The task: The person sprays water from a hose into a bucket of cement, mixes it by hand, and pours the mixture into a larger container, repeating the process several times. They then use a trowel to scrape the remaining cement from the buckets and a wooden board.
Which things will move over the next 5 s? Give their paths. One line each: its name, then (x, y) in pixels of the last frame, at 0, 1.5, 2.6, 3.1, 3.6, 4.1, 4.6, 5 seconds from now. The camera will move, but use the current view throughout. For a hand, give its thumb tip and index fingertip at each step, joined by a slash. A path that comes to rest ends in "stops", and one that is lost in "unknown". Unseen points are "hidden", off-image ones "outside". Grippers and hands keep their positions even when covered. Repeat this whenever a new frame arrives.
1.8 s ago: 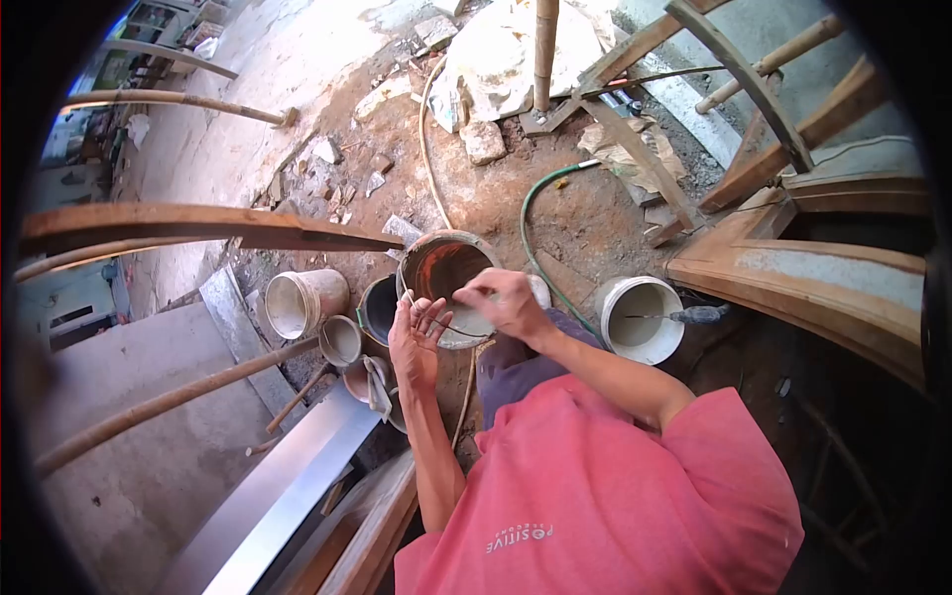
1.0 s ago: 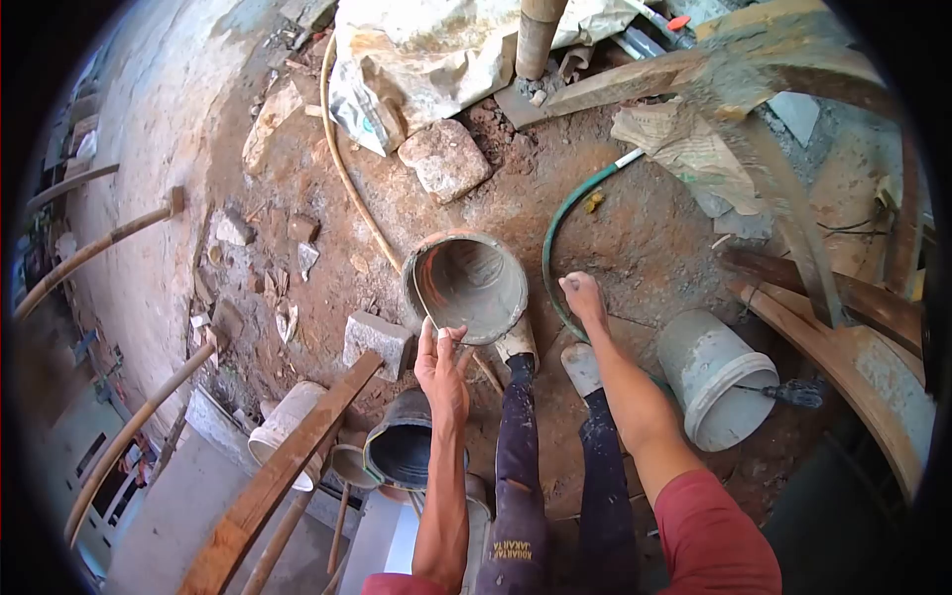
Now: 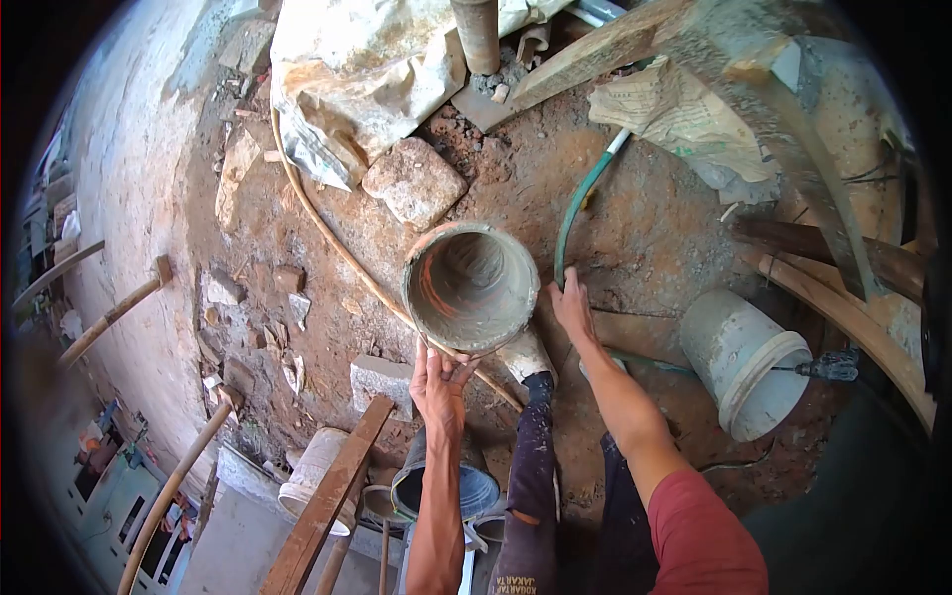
orange cement-coated bucket with wire handle: (470, 286) (489, 260) stops
green hose with white nozzle: (573, 210) (753, 461) (656, 388) (648, 381) (670, 382) (719, 416) (671, 500) (647, 469)
left hand: (432, 348)/(422, 330) (895, 362)/(868, 342) outside outside outside (862, 222)/(838, 171) (633, 571)/(625, 533) (665, 501)/(681, 495)
right hand: (550, 280)/(563, 275) (723, 560)/(723, 542) (639, 503)/(642, 494) (632, 495)/(635, 486) (656, 491)/(658, 480) (723, 499)/(713, 477) (710, 572)/(712, 531) (700, 577)/(694, 552)

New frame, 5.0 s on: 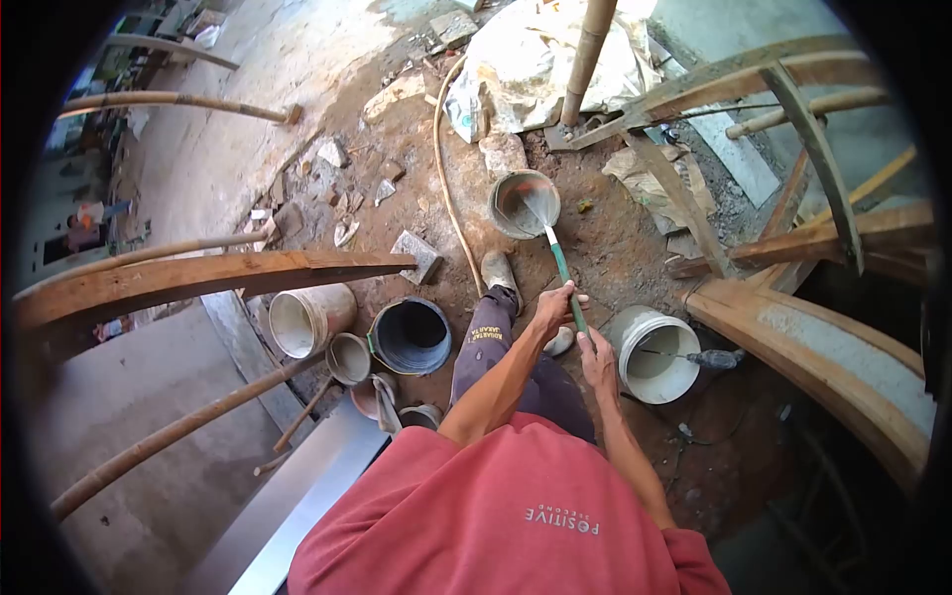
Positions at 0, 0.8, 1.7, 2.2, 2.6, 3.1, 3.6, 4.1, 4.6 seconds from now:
orange cement-coated bucket with wire handle: (524, 204) (521, 208) (355, 347) (345, 389) (350, 385) (360, 396) (402, 383) (408, 382) (410, 382)
green hose with white nozzle: (564, 274) (569, 266) (440, 424) (361, 433) (348, 432) (361, 436) (379, 438) (389, 430) (395, 422)
left hand: (570, 276)/(578, 289) (513, 201)/(513, 197) (347, 360)/(340, 349) (338, 400)/(337, 394) (341, 396)/(343, 390) (353, 409)/(359, 407) (401, 397)/(402, 392) (408, 395)/(409, 390) (418, 399)/(406, 402)
right hand: (584, 330)/(582, 326) (589, 306)/(594, 297) (491, 453)/(486, 429) (379, 455)/(380, 437) (360, 452)/(361, 435) (373, 458)/(375, 442) (390, 451)/(389, 435) (402, 445)/(402, 430) (405, 437)/(408, 424)

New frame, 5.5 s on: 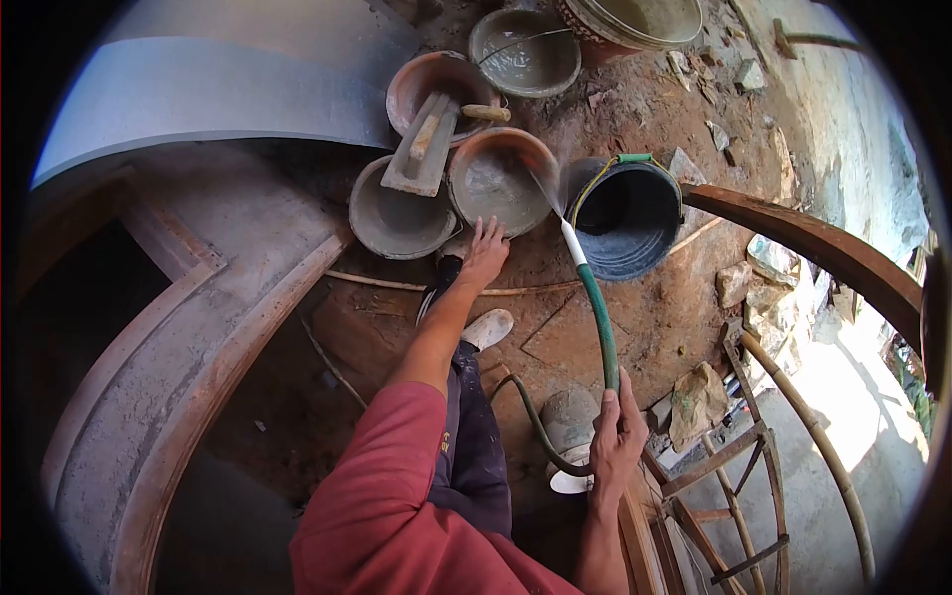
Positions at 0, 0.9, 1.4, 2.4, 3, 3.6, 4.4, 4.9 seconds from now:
green hose with white nozzle: (602, 318) (589, 360) (540, 362) (578, 344) (549, 331) (550, 297) (576, 294) (567, 276)
left hand: (500, 252)/(502, 240) (510, 160)/(507, 148) (477, 266)/(463, 249) (529, 231)/(537, 208) (489, 222)/(473, 207) (478, 206)/(471, 188) (497, 217)/(484, 206) (483, 209)/(477, 206)
right hand: (611, 390)/(621, 368) (596, 428)/(609, 406) (553, 423)/(566, 397) (589, 414)/(602, 394) (568, 398)/(578, 377) (575, 364)/(582, 339) (593, 356)/(601, 333) (580, 339)/(590, 317)

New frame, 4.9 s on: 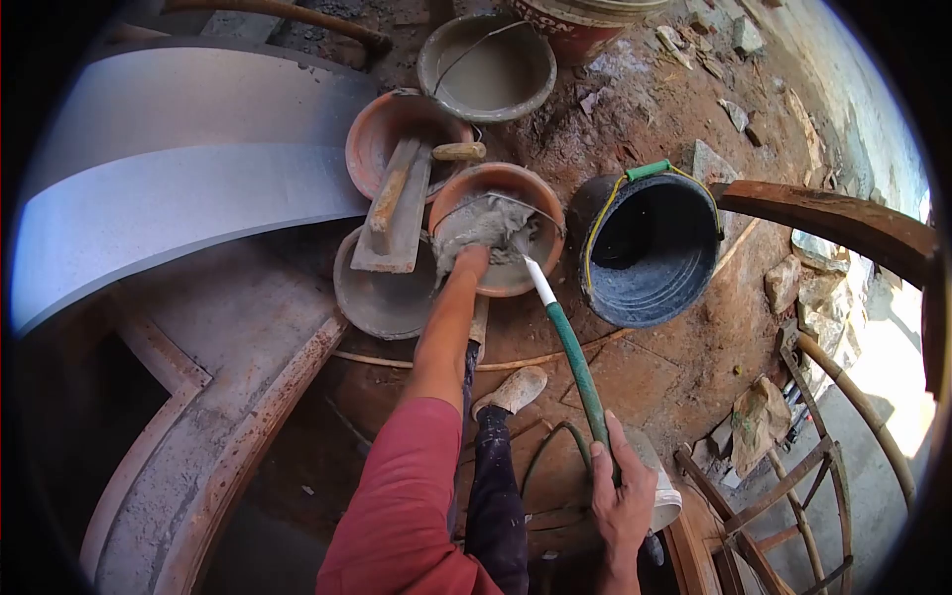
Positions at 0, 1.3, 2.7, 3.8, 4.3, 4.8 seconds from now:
orange cement-coated bucket with wire handle: (497, 229) (497, 229) (496, 233) (514, 276) (513, 280) (483, 219)
green hose with white nozzle: (577, 361) (568, 365) (576, 382) (610, 398) (621, 410) (598, 429)
left hand: (493, 256)/(486, 253) (503, 264)/(498, 266) (517, 284)/(498, 283) (521, 259)/(525, 233) (513, 252)/(514, 226) (499, 275)/(509, 271)
right hand: (599, 446)/(612, 412) (590, 448)/(606, 414) (601, 466)/(616, 433) (626, 504)/(646, 464) (634, 519)/(655, 477) (614, 529)/(633, 492)

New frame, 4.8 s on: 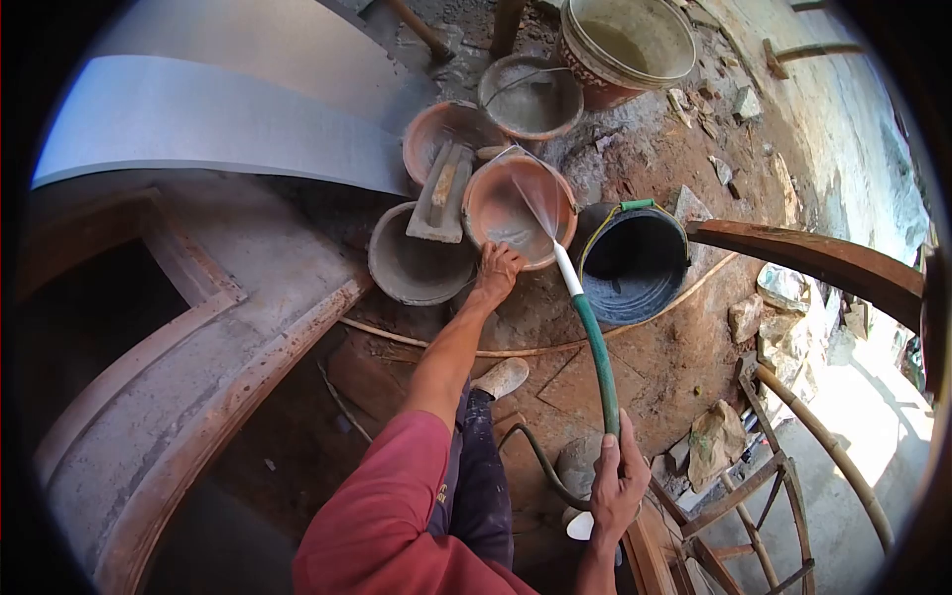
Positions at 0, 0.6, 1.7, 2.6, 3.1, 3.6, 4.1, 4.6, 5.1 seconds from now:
green hose with white nozzle: (599, 353) (575, 389) (586, 378) (572, 407) (510, 504) (400, 511) (367, 536) (429, 553) (447, 555)
left hand: (516, 261)/(524, 260) (505, 280)/(510, 264) (502, 265)/(491, 260) (410, 351)/(410, 344) (314, 512)/(313, 505) (256, 494)/(257, 484) (195, 484)/(196, 467) (235, 511)/(236, 498) unknown
right hand: (612, 435)/(624, 407) (592, 461)/(601, 440) (604, 452)/(612, 430) (594, 464)/(604, 433) (537, 529)/(544, 499) (420, 537)/(428, 513) (379, 559)/(386, 538) (426, 566)/(435, 549) (446, 567)/(453, 549)

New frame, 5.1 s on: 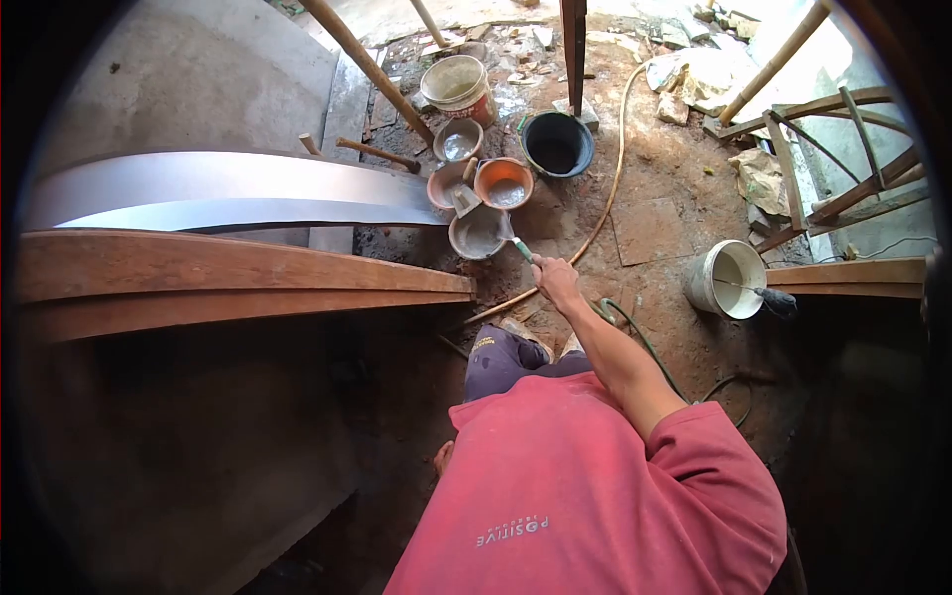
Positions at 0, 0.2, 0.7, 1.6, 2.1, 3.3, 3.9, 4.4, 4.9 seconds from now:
green hose with white nozzle: (527, 253) (526, 250) (516, 257) (537, 249) (532, 256) (550, 221) (540, 220) (555, 210) (554, 201)
right hand: (534, 263)/(533, 256) (535, 262)/(533, 255) (526, 267)/(524, 259) (548, 260)/(547, 256) (544, 264)/(541, 257) (561, 237)/(561, 226) (555, 240)/(552, 227) (565, 228)/(564, 216) (563, 219)/(563, 207)

